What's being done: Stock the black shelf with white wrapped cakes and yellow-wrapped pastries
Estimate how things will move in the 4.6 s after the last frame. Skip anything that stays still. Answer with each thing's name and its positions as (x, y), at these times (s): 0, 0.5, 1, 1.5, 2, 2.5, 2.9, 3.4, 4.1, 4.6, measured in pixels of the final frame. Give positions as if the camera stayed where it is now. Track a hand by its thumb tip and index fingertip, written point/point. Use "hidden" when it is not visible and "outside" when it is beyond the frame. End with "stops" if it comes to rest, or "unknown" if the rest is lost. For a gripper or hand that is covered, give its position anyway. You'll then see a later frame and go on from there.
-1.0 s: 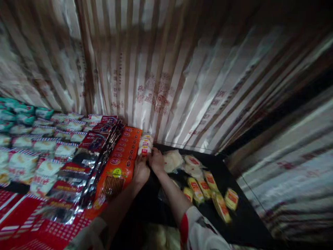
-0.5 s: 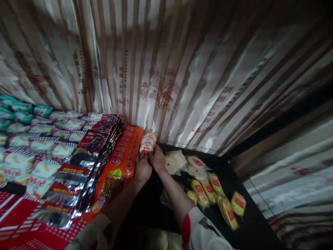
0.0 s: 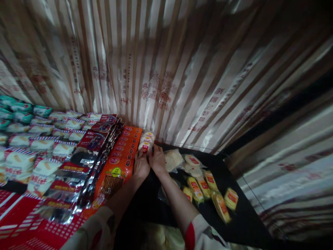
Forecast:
white wrapped cake with red label: hidden hidden hidden hidden hidden outside (152, 218) (145, 163) (144, 155) (146, 153)
left hand: (146, 158)/(147, 152) (159, 223)/(167, 222) outside outside outside outside/(155, 233) (146, 216)/(144, 207) (141, 177)/(142, 166) (141, 165)/(143, 157) (142, 167)/(144, 157)
right hand: (152, 151)/(152, 146) (179, 220)/(174, 206) outside outside/(174, 238) outside/(178, 249) unknown

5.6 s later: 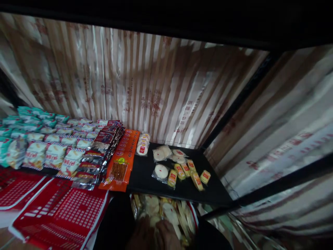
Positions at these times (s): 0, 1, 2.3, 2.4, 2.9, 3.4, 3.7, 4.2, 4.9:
white wrapped cake with red label: hidden hidden (159, 209) (158, 207) (152, 174) (144, 163) (141, 156) stops
left hand: (147, 240)/(152, 232) (146, 231)/(151, 223) (158, 195)/(157, 197) (156, 192)/(155, 189) (149, 178)/(146, 174) (141, 166)/(138, 162) (139, 166)/(140, 159) (142, 164)/(144, 157) (143, 171)/(148, 166)

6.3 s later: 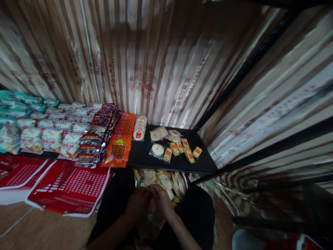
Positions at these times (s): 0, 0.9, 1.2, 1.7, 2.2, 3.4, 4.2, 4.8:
white wrapped cake with red label: hidden (143, 167) (143, 155) (138, 140) stops
white wrapped cake with red label: (156, 135) (156, 135) (156, 135) (156, 135) (156, 135) (159, 133) (139, 153) (140, 152)
left hand: (149, 198)/(152, 196) (135, 164)/(137, 159) (138, 166)/(142, 160) (139, 154)/(141, 147) (139, 151)/(141, 144) (144, 155)/(148, 152) (137, 154)/(138, 152) (139, 158)/(137, 157)
right hand: (152, 189)/(147, 188) (145, 166)/(144, 166) (145, 156)/(145, 154) (141, 142)/(141, 140) (143, 140)/(144, 137) (161, 135)/(162, 133) (148, 156)/(146, 152) (147, 150)/(149, 148)

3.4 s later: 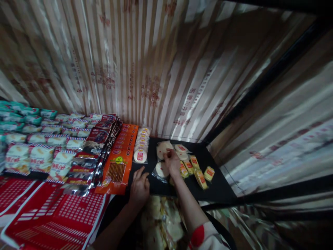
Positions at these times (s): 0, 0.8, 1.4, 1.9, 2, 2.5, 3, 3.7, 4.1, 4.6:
white wrapped cake with red label: (163, 151) (140, 180) (140, 179) (139, 177) (143, 174) (138, 164) stops
white wrapped cake with red label: (161, 169) (161, 169) (161, 169) (161, 169) (161, 169) (161, 169) (161, 169) (161, 179) (156, 192) (145, 197)
left hand: (145, 179)/(150, 174) (137, 182)/(138, 178) (139, 188)/(137, 185) (141, 189)/(139, 187) (139, 190)/(136, 188) (139, 181)/(142, 172) (140, 179)/(142, 168) (142, 188)/(148, 181) (141, 201)/(146, 191) (141, 198)/(140, 194)
right hand: (165, 153)/(167, 150) (151, 184)/(149, 178) (149, 177)/(152, 171) (146, 179)/(145, 180) (149, 175)/(147, 176) (146, 162)/(143, 161) (145, 162)/(145, 156) (153, 195)/(153, 182) (158, 199)/(152, 192) (153, 189)/(155, 180)

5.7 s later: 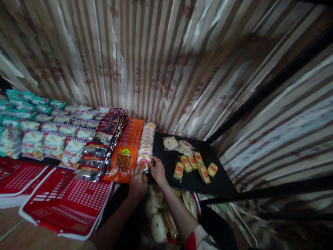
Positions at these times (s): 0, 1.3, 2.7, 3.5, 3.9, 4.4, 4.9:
white wrapped cake with red label: (170, 142) (167, 143) (145, 180) (143, 170) (143, 169) (144, 165) (144, 164)
left hand: (142, 176)/(145, 166) (144, 176)/(146, 167) (141, 186)/(139, 180) (141, 182)/(145, 170) (142, 179)/(144, 169) (144, 175)/(146, 165) (145, 175)/(146, 165)
right hand: (149, 162)/(148, 159) (167, 149)/(167, 141) (149, 177)/(151, 174) (148, 167)/(149, 162) (149, 165)/(150, 159) (150, 162)/(153, 154) (151, 162)/(156, 154)

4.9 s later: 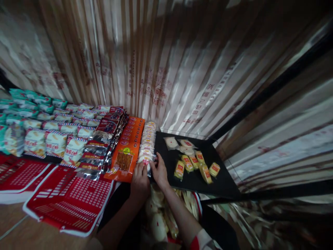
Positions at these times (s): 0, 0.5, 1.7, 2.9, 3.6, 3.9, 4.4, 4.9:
white wrapped cake with red label: hidden hidden (158, 214) (147, 176) (146, 167) (147, 164) stops
left hand: (146, 174)/(147, 164) (157, 212)/(162, 208) (152, 201)/(157, 210) (139, 179)/(140, 168) (141, 174)/(143, 165) (142, 171)/(144, 163) (143, 174)/(144, 163) (153, 209)/(159, 205)
right hand: (152, 161)/(157, 153) (169, 200)/(165, 197) (163, 208)/(162, 205) (151, 174)/(154, 173) (149, 167)/(151, 163) (149, 165)/(151, 161) (151, 166)/(153, 160) (171, 200)/(167, 195)

